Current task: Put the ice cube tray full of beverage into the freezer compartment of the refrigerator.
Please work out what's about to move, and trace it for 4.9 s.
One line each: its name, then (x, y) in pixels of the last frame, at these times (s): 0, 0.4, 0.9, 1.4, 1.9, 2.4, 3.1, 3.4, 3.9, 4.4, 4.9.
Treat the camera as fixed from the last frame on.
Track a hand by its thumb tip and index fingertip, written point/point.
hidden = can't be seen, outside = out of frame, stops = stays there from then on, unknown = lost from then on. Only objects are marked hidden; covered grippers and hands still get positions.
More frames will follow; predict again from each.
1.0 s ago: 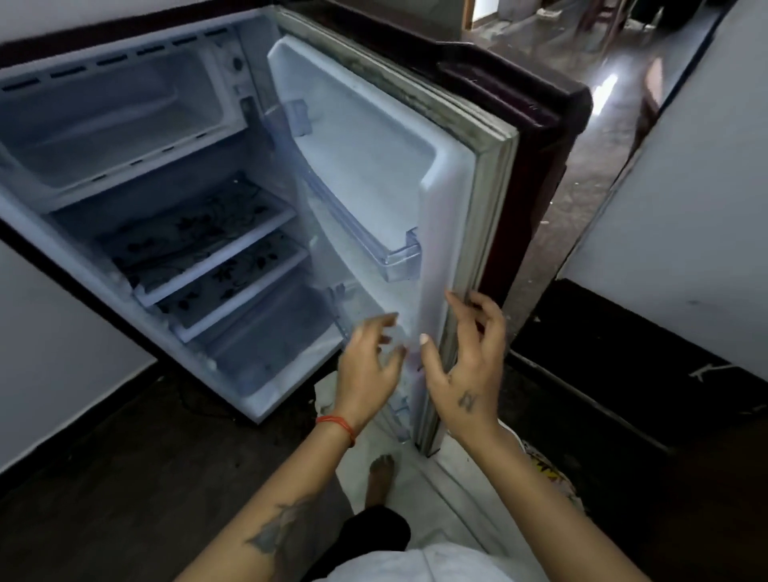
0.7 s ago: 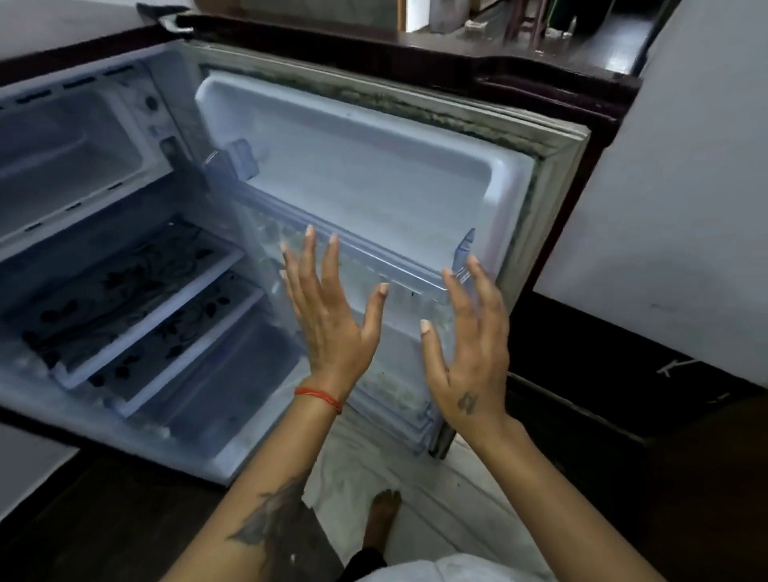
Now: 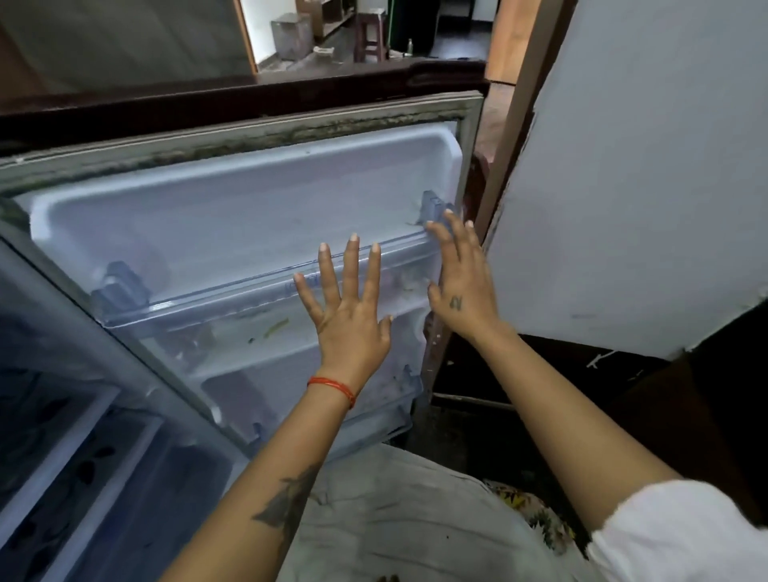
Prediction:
maroon refrigerator door: (282, 306) (274, 296) (300, 327) stops
left hand: (389, 314)/(370, 244) (385, 297)/(369, 227) (539, 432)/(537, 383) outside outside outside outside outside outside outside outside
right hand: (435, 279)/(435, 220) (421, 259)/(422, 197) (572, 430)/(591, 389) outside unknown

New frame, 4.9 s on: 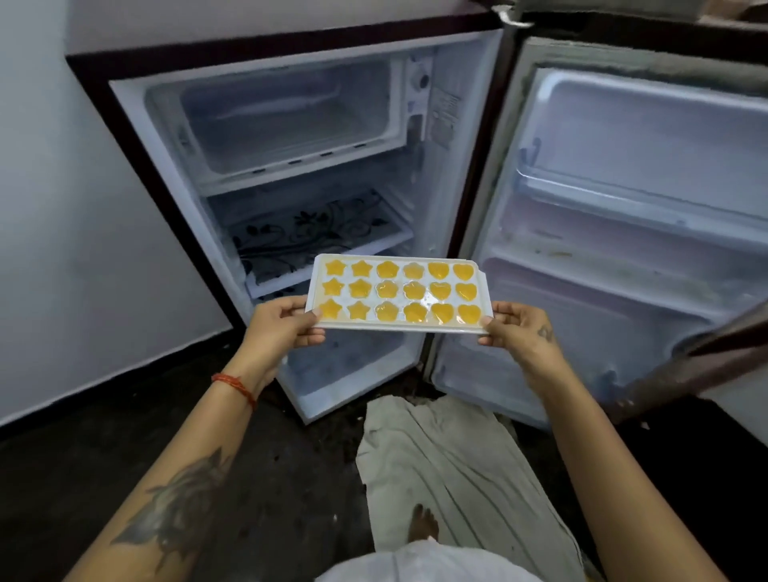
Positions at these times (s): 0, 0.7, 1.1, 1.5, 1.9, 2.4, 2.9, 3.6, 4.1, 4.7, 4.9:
maroon refrigerator door: (612, 246) (612, 246) (612, 246) (612, 246) (612, 246) (612, 246) (612, 246) (678, 269) (684, 383) (448, 299) (418, 273)
white ice cube tray with orange beverage: (400, 293) (336, 169) (306, 133) (299, 131) (296, 130) (290, 130) (290, 130) (290, 130) (290, 130) (290, 130) hidden
left hand: (320, 311)/(319, 301) (268, 197)/(261, 196) (246, 170)/(241, 163) (246, 157)/(242, 155) (239, 162)/(239, 159) (336, 210)/(315, 198) (582, 272)/(570, 224) (607, 278)/(616, 203) (616, 503)/(564, 394) (424, 458)/(359, 391) (329, 398)/(279, 364)
right hand: (481, 320)/(481, 309) (408, 165)/(405, 160) (374, 128)/(371, 121) (361, 126)/(357, 119) (354, 124)/(356, 128) (402, 185)/(404, 170) (701, 230)/(710, 202) (722, 302)/(757, 256) outside (477, 416)/(471, 365) (365, 379)/(386, 297)

